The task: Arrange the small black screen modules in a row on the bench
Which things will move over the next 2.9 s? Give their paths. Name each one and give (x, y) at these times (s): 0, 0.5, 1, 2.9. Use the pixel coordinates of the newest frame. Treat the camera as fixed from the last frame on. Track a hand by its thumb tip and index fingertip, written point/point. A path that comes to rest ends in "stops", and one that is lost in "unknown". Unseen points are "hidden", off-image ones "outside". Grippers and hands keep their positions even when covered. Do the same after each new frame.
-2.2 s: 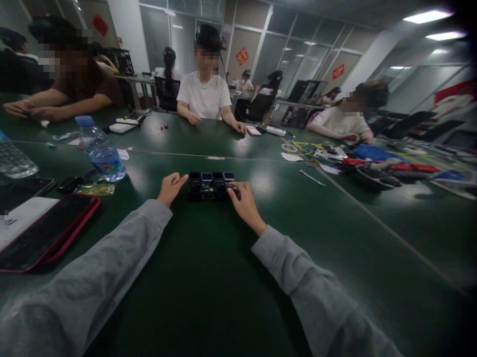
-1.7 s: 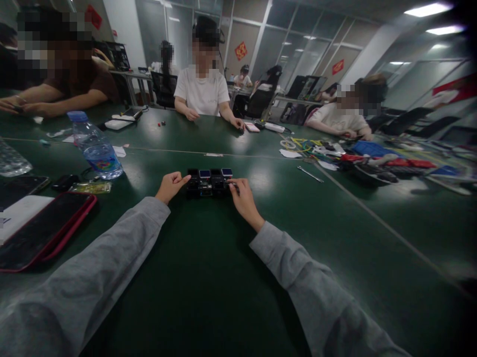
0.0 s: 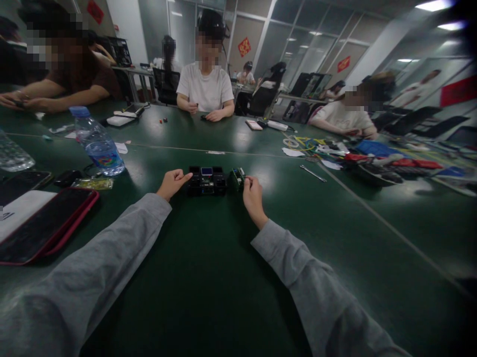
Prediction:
right hand: (246, 179)/(245, 177) (244, 181)/(244, 175) (239, 187)/(231, 177) unknown

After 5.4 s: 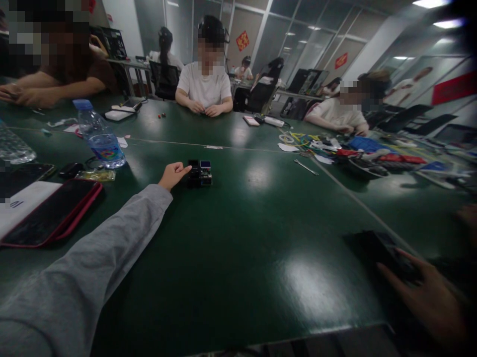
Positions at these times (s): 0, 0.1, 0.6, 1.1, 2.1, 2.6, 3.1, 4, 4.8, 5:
black plastic module casing: (193, 174) (193, 174) (193, 174) (193, 174) (196, 175) (197, 176) (207, 181) hidden (382, 249) (360, 237)
green circuit board with screen: (206, 174) (206, 174) (206, 174) (206, 174) (295, 198) (384, 247) (380, 242) hidden hidden hidden
black plastic module casing: (389, 256) (377, 251) (225, 224) (203, 232) stops
left hand: (190, 168)/(176, 173) (190, 168)/(177, 173) (191, 168)/(177, 173) (191, 168)/(183, 169) (193, 169)/(192, 161) (189, 175)/(191, 163) (195, 177)/(195, 167) (197, 173)/(196, 173) stops
right hand: (373, 264)/(391, 247) (365, 259)/(382, 243) (235, 237)/(226, 217) (209, 195)/(208, 175) (296, 210)/(301, 197) (385, 261)/(393, 252) (321, 207)/(331, 188) unknown

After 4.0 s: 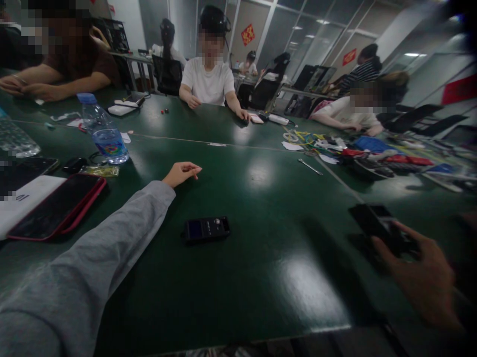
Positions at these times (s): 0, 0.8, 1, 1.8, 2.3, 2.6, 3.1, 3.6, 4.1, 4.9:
black plastic module casing: hidden (386, 251) (364, 239) (223, 181) (224, 179) (222, 175) stops
black plastic module casing: (206, 229) (206, 229) (206, 229) (210, 215) (207, 174) stops
left hand: (200, 171)/(200, 170) (201, 171)/(200, 171) (201, 173)/(200, 172) (204, 213)/(224, 211) (200, 173)/(207, 160) (205, 175)/(205, 161) (207, 178)/(206, 163) (206, 177)/(206, 163) stops

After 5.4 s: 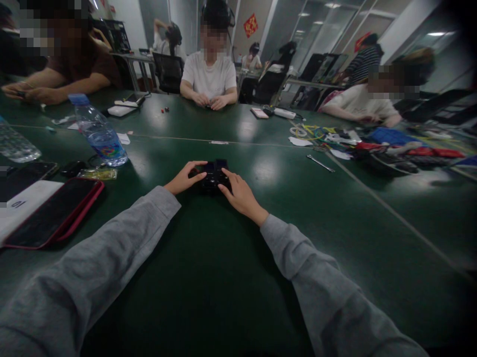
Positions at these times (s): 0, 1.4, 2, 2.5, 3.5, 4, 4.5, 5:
black plastic module casing: (223, 175) (222, 175) (222, 175) (222, 175) (222, 175) (216, 180) (214, 178) (232, 168)
black plastic module casing: (208, 177) (207, 176) (207, 177) (207, 177) (209, 220) stops
left hand: (204, 175)/(207, 163) (204, 175)/(207, 163) (205, 175)/(207, 164) (205, 176)/(206, 163) (208, 177)/(207, 184) (201, 176)/(200, 162) (206, 187)/(207, 165) (207, 185)/(208, 166)
right hand: (220, 185)/(222, 169) (220, 185)/(222, 169) (220, 186)/(222, 169) (220, 186)/(223, 169) (216, 190)/(223, 171) (221, 192)/(215, 175) (220, 190)/(217, 173) (234, 177)/(237, 163)

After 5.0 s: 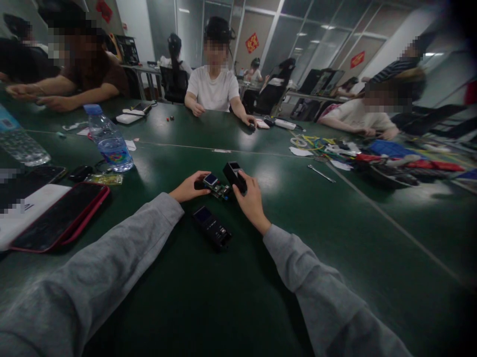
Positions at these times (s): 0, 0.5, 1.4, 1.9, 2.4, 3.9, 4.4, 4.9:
black plastic module casing: (235, 177) (227, 183) (228, 181) (249, 183) stops
green circuit board with screen: (216, 185) (212, 182) (216, 179) (221, 179) (237, 180) stops
black plastic module casing: (212, 228) (212, 228) (212, 228) (212, 228) (212, 228) (217, 177) (212, 184) (214, 184)
left hand: (210, 193)/(212, 174) (205, 186)/(202, 165) (207, 190)/(210, 170) (202, 187)/(209, 173) (198, 181)/(205, 174) (201, 175)/(199, 168) (200, 172)/(198, 168) (204, 177)/(202, 169)
right hand: (236, 186)/(239, 172) (228, 192)/(228, 177) (226, 191)/(228, 175) (223, 196)/(218, 186) (237, 189)/(237, 180) (216, 187)/(215, 171) (206, 193)/(214, 176) (225, 196)/(226, 179)

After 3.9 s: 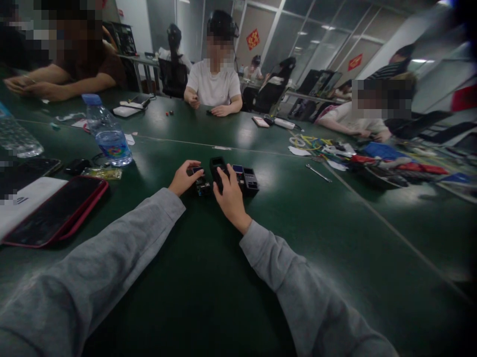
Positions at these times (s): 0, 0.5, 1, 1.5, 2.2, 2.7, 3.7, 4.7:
right hand: (218, 183)/(218, 167) (208, 190)/(216, 172) (227, 193)/(228, 176) (237, 195)/(228, 183) (244, 188)/(246, 176) (235, 193)/(234, 180) (231, 197)/(230, 181) (229, 200)/(221, 187)

